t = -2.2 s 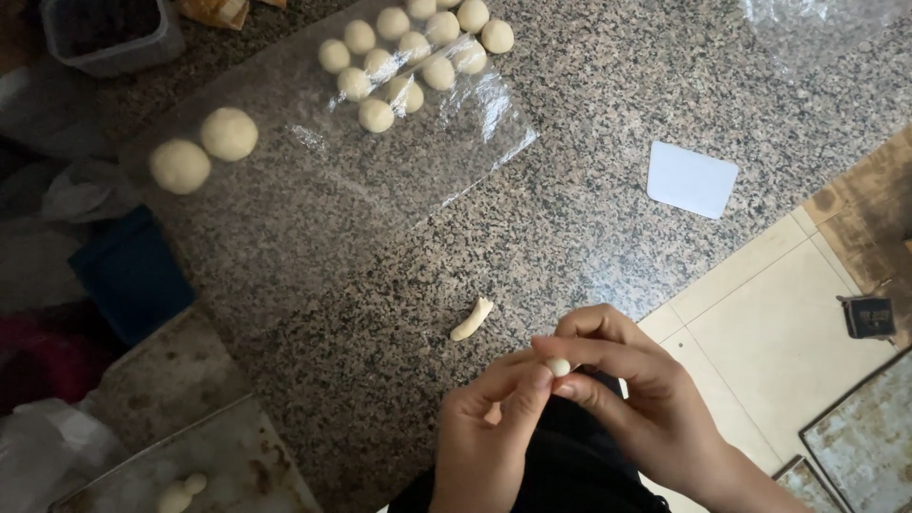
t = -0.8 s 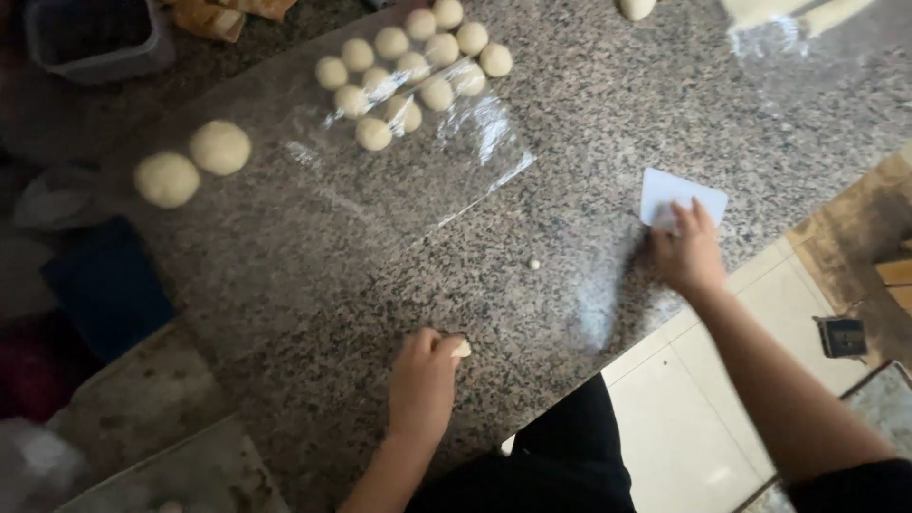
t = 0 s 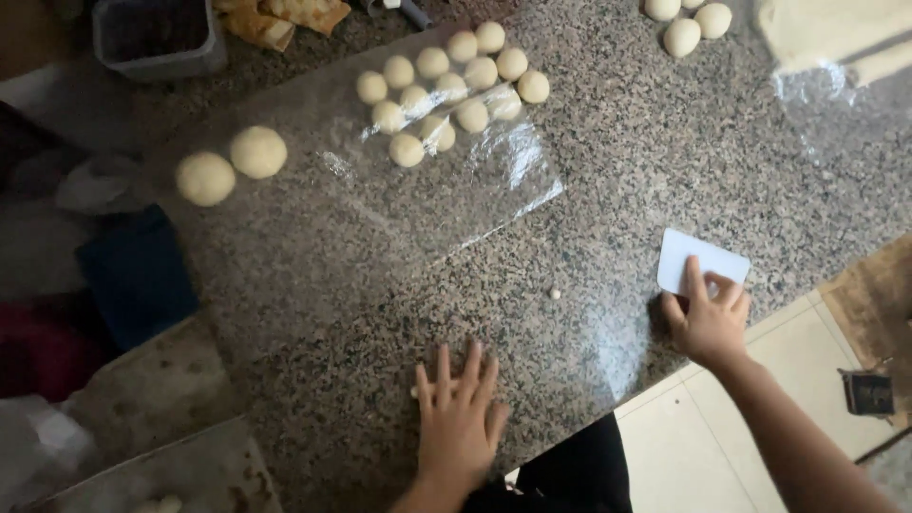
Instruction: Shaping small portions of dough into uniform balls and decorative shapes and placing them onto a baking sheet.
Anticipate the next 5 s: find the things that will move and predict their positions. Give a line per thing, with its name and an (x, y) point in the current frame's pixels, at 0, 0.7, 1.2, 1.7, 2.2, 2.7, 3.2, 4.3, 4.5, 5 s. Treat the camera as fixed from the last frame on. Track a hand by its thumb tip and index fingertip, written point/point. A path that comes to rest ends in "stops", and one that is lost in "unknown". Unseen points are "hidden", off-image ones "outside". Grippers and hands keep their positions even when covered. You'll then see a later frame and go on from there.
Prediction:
white plastic dough scraper: (703, 266) (650, 353) (641, 355) (638, 352) (644, 352) (587, 375) (513, 350) (493, 342) (499, 352) (477, 340)
strip of dough: (435, 388) (432, 387) (430, 386) (424, 328) (425, 417) (488, 368) hidden (486, 361) (481, 359) hidden
left hand: (508, 391)/(493, 342) (497, 367)/(485, 322) (469, 384)/(443, 337) (438, 267)/(404, 226) (414, 431)/(415, 414) (480, 390)/(479, 363) (509, 358)/(504, 367) (510, 369)/(502, 361) (503, 370)/(498, 367) (504, 375)/(493, 367)
right hand: (665, 292)/(692, 255) (654, 415)/(644, 346) (674, 387)/(648, 331) (671, 392)/(649, 330) (672, 390)/(658, 334) (584, 390)/(611, 360) (535, 369)/(540, 340) (524, 358)/(525, 332) (528, 373)/(534, 346) (515, 358)/(505, 335)

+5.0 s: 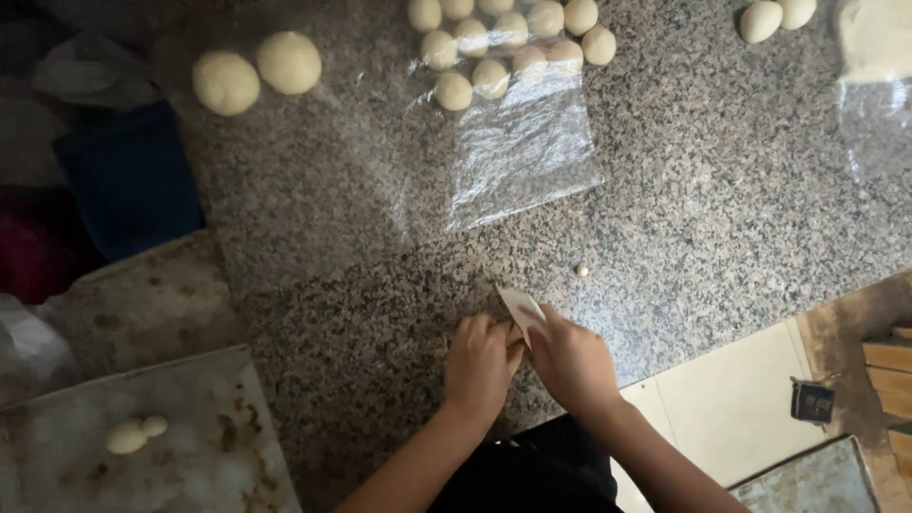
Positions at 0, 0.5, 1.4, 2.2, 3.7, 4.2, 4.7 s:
white plastic dough scraper: (523, 313) (517, 334) (510, 337) (506, 341) (601, 330) (647, 305) (647, 305)
left hand: (517, 349)/(507, 340) (503, 349)/(499, 366) (497, 359)/(490, 363) (488, 367)/(479, 360) (478, 370)/(469, 369) (482, 372)/(478, 359) (559, 406)/(560, 404)
right hand: (538, 335)/(528, 310) (526, 349)/(532, 320) (520, 353)/(521, 321) (510, 361)/(510, 328) (595, 347)/(602, 328) (588, 357)/(593, 326) (568, 421)/(564, 411)

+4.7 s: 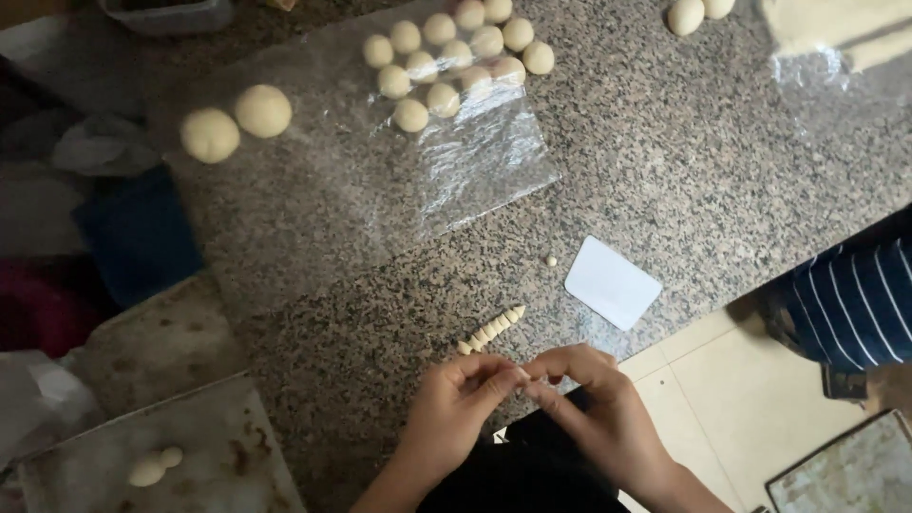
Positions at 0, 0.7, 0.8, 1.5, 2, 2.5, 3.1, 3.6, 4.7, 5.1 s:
tiny dough ball: (523, 375) (541, 362) (539, 361) (536, 361) (540, 368) (542, 362) (541, 361) (521, 363) (539, 372) (537, 370)
left hand: (521, 376)/(526, 377) (526, 356)/(541, 365) (530, 357)/(537, 361) (524, 359)/(542, 361) (530, 372)/(541, 353) (538, 366)/(545, 365) (534, 364)/(550, 365) (523, 363)/(553, 368) (529, 377)/(548, 372) (525, 373)/(542, 367)
right hand: (528, 388)/(525, 379) (549, 366)/(541, 369) (549, 366)/(535, 359) (547, 365)/(536, 367) (553, 371)/(538, 366) (549, 373)/(544, 367) (548, 370)/(550, 364) (529, 371)/(534, 362) (551, 372)/(533, 363) (542, 381)/(529, 364)

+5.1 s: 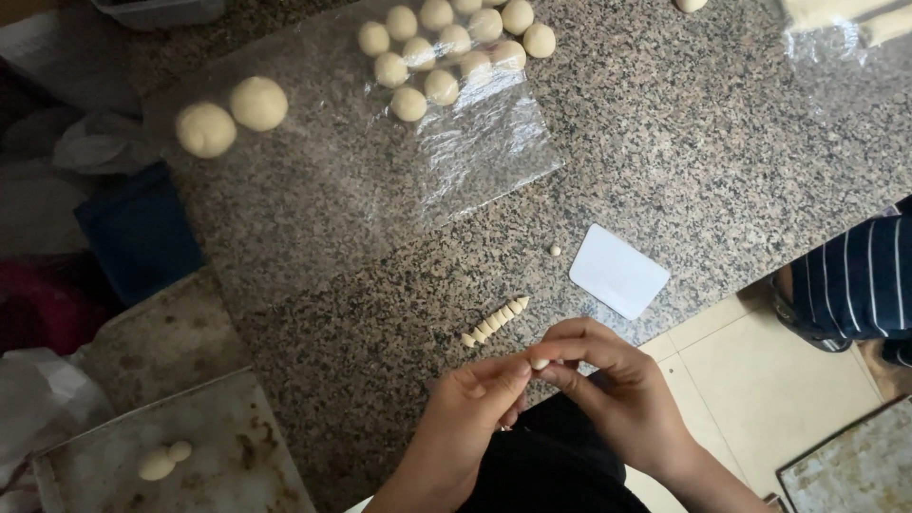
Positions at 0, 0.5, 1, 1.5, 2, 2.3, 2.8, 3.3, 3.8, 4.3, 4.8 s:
tiny dough ball: (539, 363) (541, 370) (554, 375) (537, 365) (533, 385) (522, 392) (379, 404) (286, 411) (137, 509) (153, 481) (171, 471)
left hand: (527, 366)/(545, 359) (540, 362)/(545, 383) (537, 375)/(557, 370) (537, 368)/(546, 346) (526, 379)/(525, 340) (515, 378)/(512, 340) (489, 402)/(480, 354) (312, 399)/(325, 388) (160, 488)/(156, 484) (173, 475)/(178, 469) (206, 449)/(209, 483)
right hand: (543, 375)/(530, 357) (537, 393)/(527, 353) (551, 389)/(538, 365) (546, 382)/(530, 350) (537, 396)/(525, 369) (528, 411)/(517, 381) (492, 408)/(484, 388) (515, 402)/(509, 341) (558, 365)/(545, 311) (556, 368)/(539, 322) (537, 378)/(516, 331)

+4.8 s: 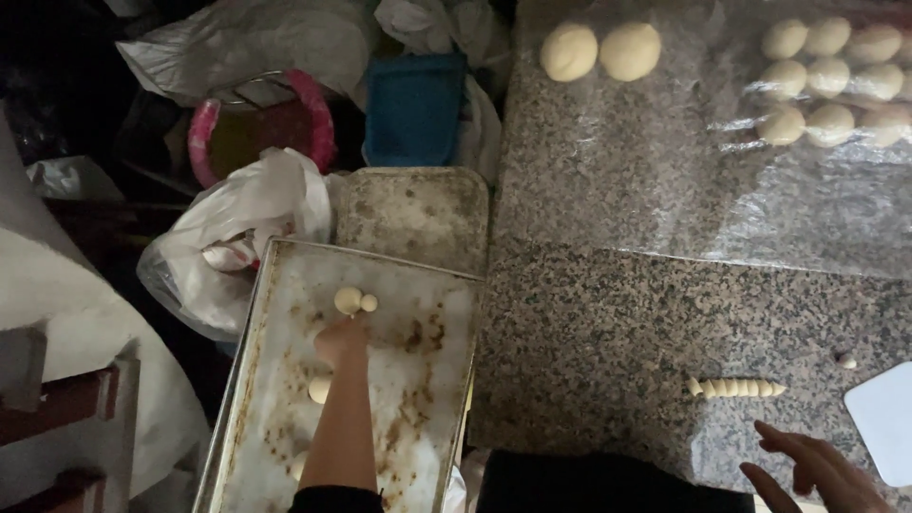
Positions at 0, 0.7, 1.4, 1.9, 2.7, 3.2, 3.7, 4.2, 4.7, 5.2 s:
left hand: (364, 312)/(357, 340) (353, 341)/(353, 352) (357, 372)/(356, 348) (639, 355)/(650, 344) (729, 408)/(730, 391) (352, 258)/(352, 261) (362, 285)/(357, 288) (363, 290)/(344, 306) (379, 274)/(363, 266) (782, 435)/(784, 420)
right hand: (747, 472)/(750, 414) (748, 476)/(743, 425) (753, 480)/(750, 430) (880, 410)/(882, 404) (709, 429)/(725, 398) (744, 456)/(747, 415) (768, 466)/(769, 432) (768, 455)/(762, 428) (793, 439)/(790, 425) (795, 407)/(786, 408)

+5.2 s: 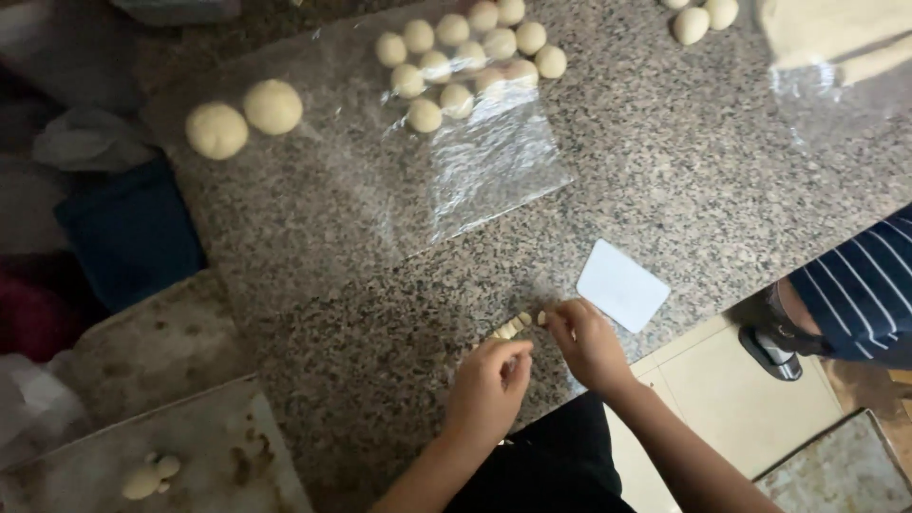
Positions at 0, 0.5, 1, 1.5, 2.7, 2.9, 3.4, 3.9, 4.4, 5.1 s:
tiny dough piece: (542, 318) (593, 361) (678, 435) (805, 477) (735, 471) (711, 476) (735, 479) (734, 468) (717, 454) (726, 476)
left hand: (527, 355)/(530, 340) (599, 384)/(610, 370) (680, 450)/(665, 421) (779, 457)/(748, 419) (723, 467)/(709, 451) (720, 495)/(703, 458) (738, 509)/(727, 454) (718, 470)/(720, 459) (738, 472)/(729, 438) (741, 482)/outside
right hand: (548, 319)/(548, 320) (611, 373)/(584, 385) (686, 443)/(670, 436) (843, 493)/(813, 464) (751, 481)/(736, 491) (717, 479)/(708, 475) (741, 482)/(728, 476) (754, 485)/(770, 473) (735, 470)/(743, 460) (772, 499)/(726, 446)

